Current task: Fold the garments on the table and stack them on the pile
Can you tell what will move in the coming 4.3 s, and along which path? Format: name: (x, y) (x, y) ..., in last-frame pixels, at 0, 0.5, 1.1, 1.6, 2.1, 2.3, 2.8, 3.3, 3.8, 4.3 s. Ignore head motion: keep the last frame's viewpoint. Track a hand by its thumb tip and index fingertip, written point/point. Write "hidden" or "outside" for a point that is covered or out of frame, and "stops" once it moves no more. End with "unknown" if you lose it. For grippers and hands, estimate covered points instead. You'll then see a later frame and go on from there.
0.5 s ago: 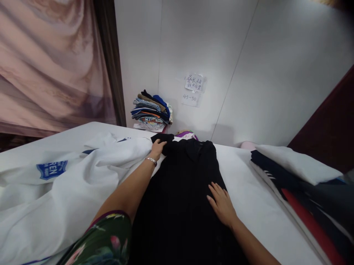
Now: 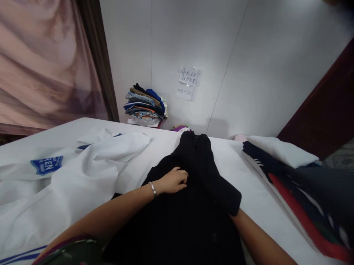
black long-sleeved shirt: (185, 202) (181, 202) (192, 206) (205, 203) (202, 198) (202, 197) (199, 197) (198, 196) (202, 194) (202, 194)
left hand: (185, 186)/(185, 187) (151, 188)/(149, 175) (174, 196)/(175, 176) (204, 186)/(202, 185) (190, 165)/(192, 165) (192, 167)/(192, 160) (186, 168)/(184, 164) (189, 166)/(183, 159) (204, 186)/(204, 175) (208, 189)/(205, 174)

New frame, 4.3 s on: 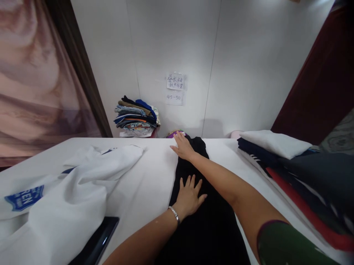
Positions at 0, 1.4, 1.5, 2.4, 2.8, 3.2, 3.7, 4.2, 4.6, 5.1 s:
black long-sleeved shirt: (200, 199) (201, 206) (200, 205) (192, 202) (188, 200) (188, 200) (188, 200) (188, 200) (188, 200) (192, 204)
left hand: (206, 195)/(201, 180) (185, 204)/(178, 192) (187, 210)/(182, 201) unknown

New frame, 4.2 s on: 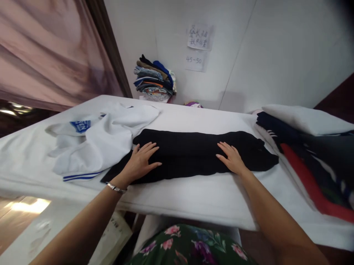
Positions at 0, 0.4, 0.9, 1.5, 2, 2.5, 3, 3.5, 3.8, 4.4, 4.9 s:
black long-sleeved shirt: (191, 155) (191, 155) (195, 154) (200, 153) (199, 153) (191, 150) (191, 150) (188, 146) (187, 147) stops
left hand: (160, 161)/(160, 148) (145, 163)/(138, 153) (141, 160)/(139, 154) (138, 147)/(140, 144) (138, 149)/(141, 146) (152, 143)/(144, 135) (148, 141)/(142, 135) (148, 133)/(145, 135) (149, 136)/(145, 139) (150, 136)/(144, 132) (160, 142)/(159, 137)
right hand: (218, 155)/(216, 144) (217, 156)/(216, 144) (192, 164)/(190, 153) (193, 162)/(191, 153) (193, 162)/(190, 154) (192, 162)/(190, 153) (238, 130)/(237, 126) (239, 130)/(241, 132) (236, 133)/(237, 136) (234, 136)/(234, 135) (265, 150)/(261, 150)

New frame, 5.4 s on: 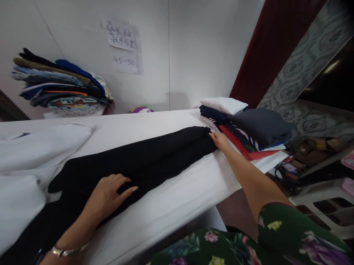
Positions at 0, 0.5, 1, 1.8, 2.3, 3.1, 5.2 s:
black long-sleeved shirt: (147, 162) (148, 162) (150, 164) (150, 164) (150, 164) (158, 164) (147, 167)
left hand: (136, 187)/(131, 183) (136, 184)/(131, 186) (135, 183)/(131, 186) (118, 176)/(113, 173) (118, 176)/(116, 172) (63, 194)/(74, 178) (84, 156)/(79, 148)
right hand: (210, 133)/(211, 137) (211, 135)/(212, 138) (174, 144)/(172, 138) (189, 134)/(191, 131) (179, 135)/(179, 133) (169, 152)/(167, 148) (164, 153)/(163, 146)

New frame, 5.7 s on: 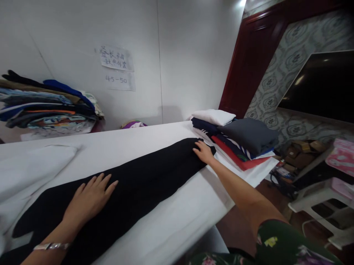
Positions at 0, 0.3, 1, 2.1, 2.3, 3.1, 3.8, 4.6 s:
black long-sleeved shirt: (141, 185) (139, 185) (141, 184) (143, 180) (143, 180) (143, 180) (143, 180) (153, 182)
left hand: (100, 195)/(114, 184) (100, 195)/(115, 183) (95, 201)/(114, 186) (102, 193)/(111, 185) unknown
right hand: (194, 149)/(194, 143) (208, 144)/(211, 141) (207, 147)/(207, 140) (209, 151)/(207, 150) (207, 151)/(208, 155) (163, 159)/(161, 150) (152, 165)/(153, 158) (137, 183)/(136, 172)

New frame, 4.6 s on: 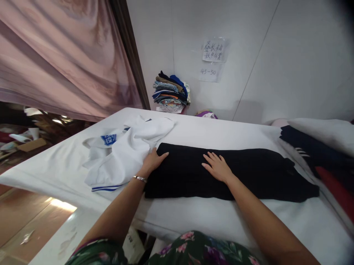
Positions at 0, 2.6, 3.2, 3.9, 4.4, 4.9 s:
black long-sleeved shirt: (216, 173) (267, 170) (262, 172) stops
left hand: (167, 153)/(158, 149) (307, 154)/(293, 142) (260, 161)/(254, 148) (264, 169)/(261, 154) (251, 155)/(241, 149) (253, 161)/(243, 152)

